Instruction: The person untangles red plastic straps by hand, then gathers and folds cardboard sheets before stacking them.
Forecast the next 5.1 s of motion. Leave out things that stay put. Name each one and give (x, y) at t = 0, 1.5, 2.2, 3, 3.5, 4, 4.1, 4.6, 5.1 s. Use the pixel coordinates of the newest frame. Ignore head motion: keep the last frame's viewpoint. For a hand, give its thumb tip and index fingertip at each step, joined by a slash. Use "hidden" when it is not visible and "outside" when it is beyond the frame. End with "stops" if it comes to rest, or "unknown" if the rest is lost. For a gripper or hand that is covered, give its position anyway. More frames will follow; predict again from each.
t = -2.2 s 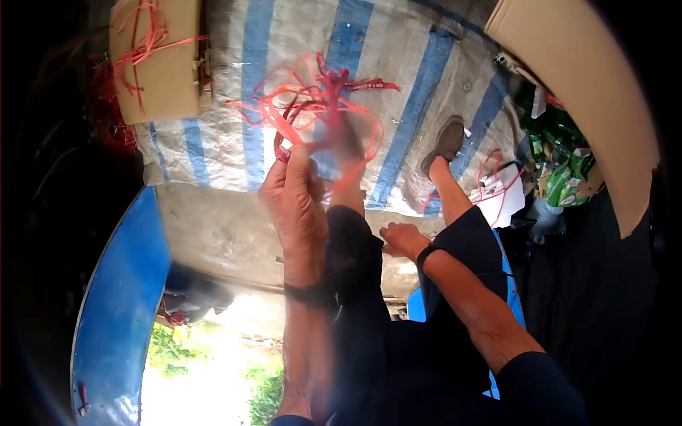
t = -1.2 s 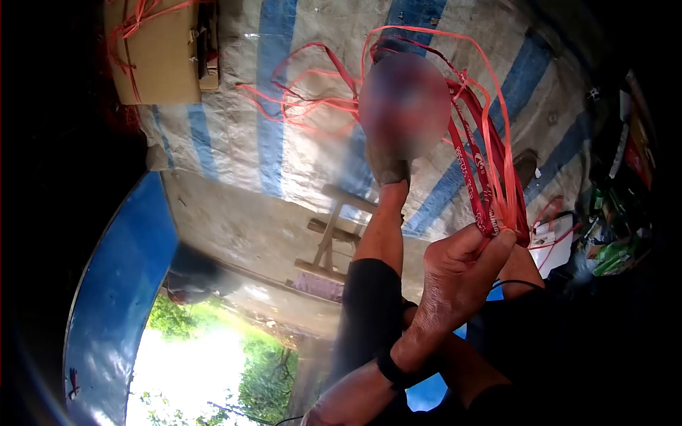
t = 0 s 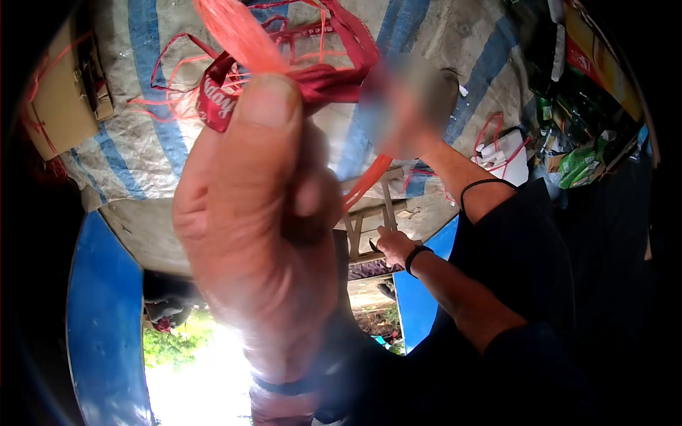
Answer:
bunch of red plastic straps: (288, 69) (383, 378) (347, 390) (318, 383) (297, 382) (300, 391) (293, 385) (288, 380) (284, 376)
small wooden stool: (371, 226) (393, 339) hidden hidden hidden hidden hidden hidden hidden
left hand: (238, 74)/(282, 68) outside outside outside outside/(266, 423) outside outside (274, 425)/(275, 417) (262, 420)/(267, 406)
right hand: (391, 262)/(385, 250) (596, 303)/(608, 295) (494, 312)/(511, 314) (489, 314)/(496, 313) (463, 322)/(473, 324) (400, 352)/(412, 346) (375, 353)/(389, 346) (357, 338)/(371, 332) (359, 343)/(375, 340)

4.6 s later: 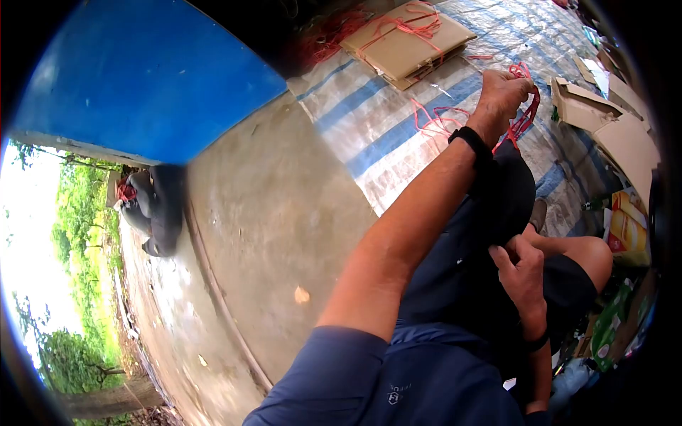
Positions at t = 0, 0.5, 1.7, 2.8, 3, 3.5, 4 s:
bunch of red plastic straps: (520, 117) (515, 118) (541, 143) (546, 146) (545, 146) (546, 162) (577, 170)
left hand: (533, 85)/(528, 90) (524, 82)/(522, 92) (551, 106)/(546, 114) (543, 89)/(540, 94) (542, 86)/(537, 90) (550, 98)/(546, 103) (586, 126)/(580, 127)
right hand: (504, 237)/(508, 255) (498, 251)/(509, 267) (602, 188)/(599, 176) (611, 343)/(609, 342) (535, 383)/(536, 382) (576, 407)/(581, 398) (637, 156)/(636, 159)

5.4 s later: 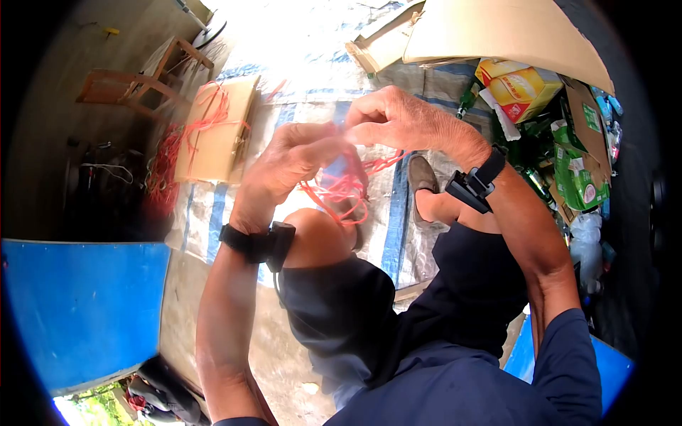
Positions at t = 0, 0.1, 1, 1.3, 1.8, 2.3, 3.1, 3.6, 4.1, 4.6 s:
bunch of red plastic straps: (343, 179) (340, 182) (338, 178) (341, 177) (340, 176) (339, 176) (346, 172) (349, 165) (321, 147) (305, 175)
left hand: (345, 140)/(346, 145) (346, 142)/(346, 145) (326, 135)/(330, 143) (316, 137)/(321, 140) (319, 133)/(324, 141) (320, 136)/(327, 142) (330, 135)/(339, 139) (329, 130)/(335, 137) (243, 203)/(250, 215) (211, 312)/(221, 319)
right hand: (354, 134)/(356, 133) (354, 144)/(355, 137) (339, 137)/(349, 130) (338, 137)/(348, 130) (335, 134)/(340, 129) (331, 129)/(332, 129) (321, 122)/(325, 126) (323, 108)/(328, 115) (346, 69)/(349, 81) (365, 59)/(359, 60)

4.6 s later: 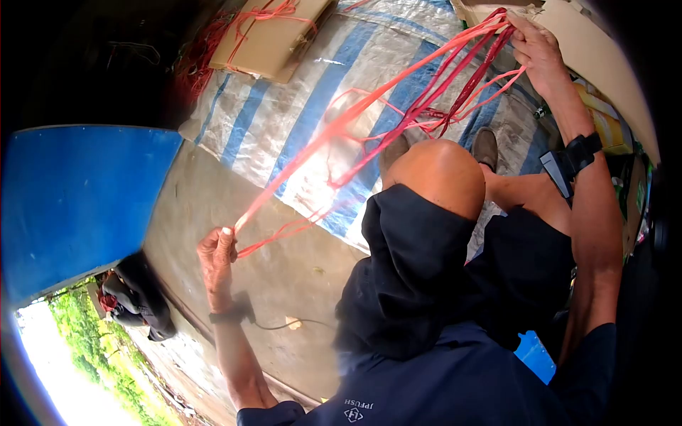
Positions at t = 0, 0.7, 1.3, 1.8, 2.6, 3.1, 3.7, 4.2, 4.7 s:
bunch of red plastic straps: (426, 96) (415, 120) (374, 152) (367, 155) (372, 157) (374, 156) (383, 153) (391, 122) (390, 118)
left hand: (226, 225)/(234, 236) (208, 274)/(217, 287) (266, 283)/(261, 285) (355, 130)/(360, 134) (363, 123)/(372, 133) (371, 118)/(378, 133) (373, 124)/(377, 129) (358, 115)/(362, 127) (352, 115)/(356, 127)
right hand: (514, 20)/(506, 17) (493, 15)/(490, 20) (369, 100)/(376, 111) (362, 122)/(371, 134) (368, 122)/(374, 134) (383, 127)/(378, 128) (385, 121)/(387, 120) (435, 56)/(450, 52) outside

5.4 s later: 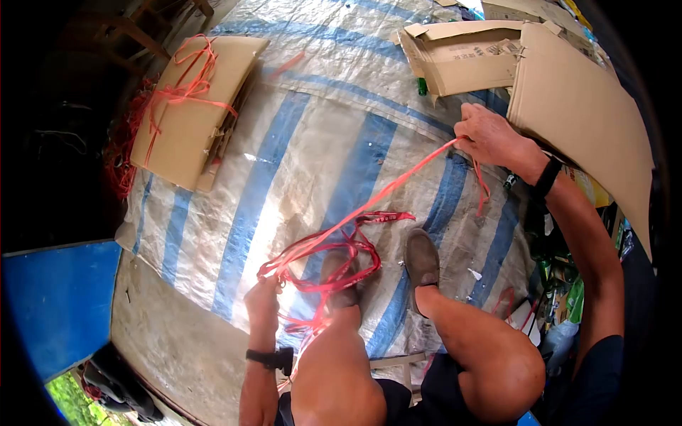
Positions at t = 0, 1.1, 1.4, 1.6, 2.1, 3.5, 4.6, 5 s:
bunch of red plastic straps: (330, 256) (327, 225) (342, 221) (337, 238) (337, 240) (337, 237) (330, 234) (322, 222)
left hand: (272, 276)/(277, 288) (294, 241)/(299, 253) (319, 213)/(326, 221) (320, 215)/(326, 227) (324, 217)/(328, 228) (316, 219)/(323, 227) (329, 222)/(334, 224) (333, 224)/(339, 229)
right hand: (461, 140)/(473, 137) (385, 16)/(382, 15) (392, 12)/(394, 9) (399, 100)/(385, 89) (345, 229)/(338, 217) (493, 277)/(495, 268) (298, 220)/(307, 221) (259, 190)/(270, 196)

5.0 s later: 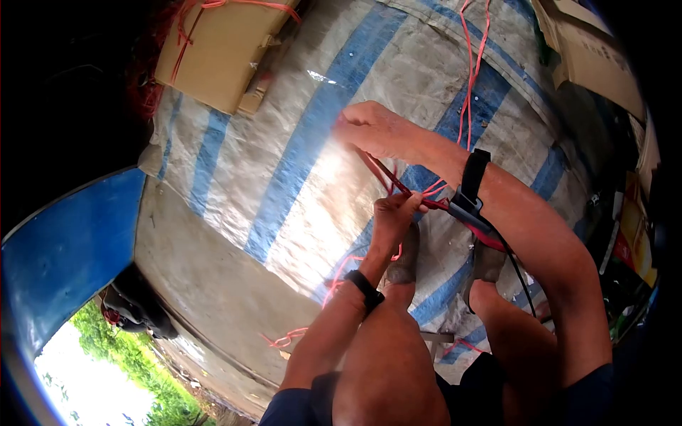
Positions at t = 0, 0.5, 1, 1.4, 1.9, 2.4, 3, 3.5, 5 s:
bunch of red plastic straps: (410, 194) (349, 247) (409, 200) (441, 194) (462, 213) (459, 216) (411, 195) (429, 199) (425, 203)
left hand: (418, 192)/(423, 198) (415, 187)/(423, 190) (414, 202)/(418, 213) (414, 210)/(418, 219) (411, 215)/(421, 216) (411, 214)/(420, 216) (412, 200)/(416, 211) (416, 196)/(417, 208) (412, 193)/(412, 202)
right hand: (334, 136)/(349, 146) (247, 179)/(229, 170) (291, 22)/(272, 55) (498, 110)/(491, 97) unknown

